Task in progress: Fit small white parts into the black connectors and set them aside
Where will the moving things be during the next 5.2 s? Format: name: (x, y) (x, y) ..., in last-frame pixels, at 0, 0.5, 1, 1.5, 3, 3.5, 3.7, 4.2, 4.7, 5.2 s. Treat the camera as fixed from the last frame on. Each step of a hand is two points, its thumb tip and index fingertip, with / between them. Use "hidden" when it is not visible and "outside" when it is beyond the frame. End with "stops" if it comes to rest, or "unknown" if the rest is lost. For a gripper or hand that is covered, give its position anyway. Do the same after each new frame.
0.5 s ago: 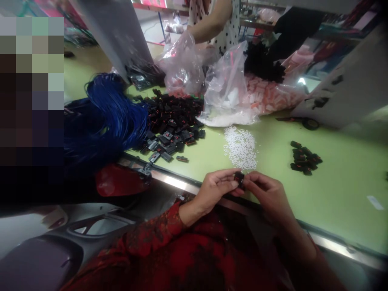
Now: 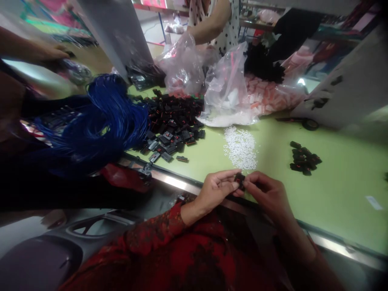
black plastic connector: (182, 159) (182, 159) (182, 159) hidden (239, 178) (239, 181) (239, 181) (239, 180) (240, 180) (237, 186)
left hand: (241, 184)/(242, 171) (241, 186)/(242, 172) (244, 193)/(244, 171) (182, 159)/(186, 160) (238, 181)/(239, 169) (236, 184)/(242, 173) (236, 185)/(243, 173) (240, 185)/(240, 172) (239, 184)/(239, 172) (236, 189)/(239, 176)
right hand: (245, 182)/(245, 187) (242, 183)/(244, 189) (244, 181)/(246, 177) (304, 176)/(308, 169) (246, 181)/(245, 186) (246, 184)/(246, 188) (246, 184)/(246, 188) (244, 181)/(246, 184) (244, 183)/(243, 186) (241, 187)/(242, 191)

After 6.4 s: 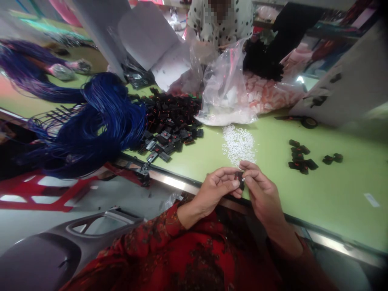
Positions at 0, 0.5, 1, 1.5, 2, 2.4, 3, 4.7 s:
black plastic connector: (241, 179) (241, 180) (240, 180) (239, 180) (241, 180) (240, 181) (240, 181) (350, 183)
left hand: (241, 183)/(240, 173) (241, 184)/(240, 173) (242, 185)/(239, 174) (242, 186)/(239, 174) (242, 186)/(240, 175) (242, 188)/(241, 175) (241, 188)/(241, 175) (196, 149)/(197, 147)

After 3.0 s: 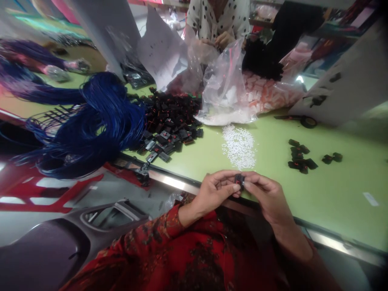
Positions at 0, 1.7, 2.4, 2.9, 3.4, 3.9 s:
black plastic connector: (239, 181) (350, 182) (350, 182) hidden hidden hidden
black plastic connector: hidden (194, 145) (227, 171) (229, 166) (233, 172) (236, 172)
left hand: (241, 188)/(241, 175) (195, 149)/(197, 147) (236, 179)/(232, 167) (232, 166)/(233, 164) (231, 166)/(233, 169) (235, 169)/(240, 167)

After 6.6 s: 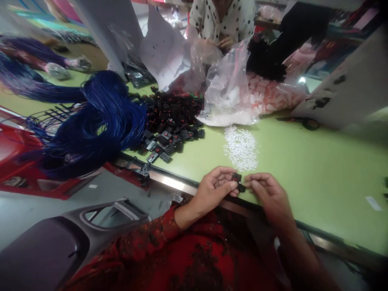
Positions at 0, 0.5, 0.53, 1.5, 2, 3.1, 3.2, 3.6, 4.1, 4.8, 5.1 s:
black plastic connector: (236, 178) (237, 175) (237, 175) (240, 181) (242, 181) (240, 182) (240, 181) (243, 186) (365, 189) hidden hidden
black plastic connector: (201, 133) (201, 133) (201, 133) (201, 133) (201, 133) (201, 133) (201, 133) (201, 133) (203, 142) (207, 154) (211, 156)
left hand: (239, 185)/(236, 175) (239, 177)/(236, 170) (239, 177)/(236, 170) (242, 186)/(240, 176) (242, 185)/(241, 174) (242, 187)/(240, 176) (242, 187)/(240, 177) (248, 196)/(245, 174) (197, 144)/(203, 133) (207, 157)/(213, 151) (209, 164)/(217, 151)
right hand: (251, 181)/(250, 179) (256, 173)/(255, 176) (256, 172)/(254, 175) (245, 180)/(246, 179) (247, 183)/(245, 185) (244, 184)/(245, 188) (245, 184)/(244, 188) (249, 184)/(248, 175) (300, 173)/(302, 168) (247, 177)/(246, 180) (245, 177)/(245, 178)

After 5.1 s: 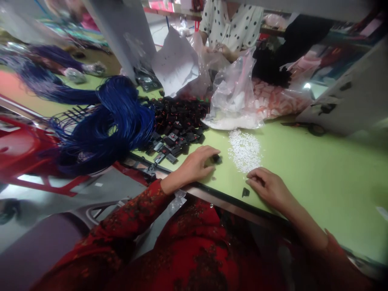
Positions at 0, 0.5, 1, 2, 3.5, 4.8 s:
black plastic connector: (216, 158) (225, 164) (241, 178) (247, 184) (237, 178) (245, 184)
left hand: (213, 166)/(221, 154) (229, 168)/(234, 161) (242, 181)/(240, 170) (247, 187)/(250, 177) (240, 183)/(239, 172) (245, 185)/(244, 177)
right hand: (249, 180)/(249, 182) (252, 182)/(253, 185) (259, 181)/(257, 180) (252, 183)/(248, 180) (260, 181)/(260, 179) (252, 178)/(257, 173)

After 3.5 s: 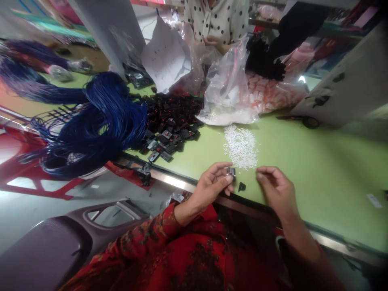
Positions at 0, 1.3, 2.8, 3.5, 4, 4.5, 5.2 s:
black plastic connector: (230, 172) (240, 179) stops
left hand: (235, 178)/(234, 167) (240, 179)/(239, 172) (242, 183)/(240, 173) (243, 184)/(241, 173) (243, 186)/(241, 175) (243, 186)/(244, 174) (243, 187)/(244, 173)
right hand: (255, 175)/(255, 173) (247, 172)/(253, 167) (247, 175)/(253, 168) (247, 177)/(254, 167) (246, 178)/(248, 173) (246, 182)/(246, 185) (246, 183)/(246, 187)

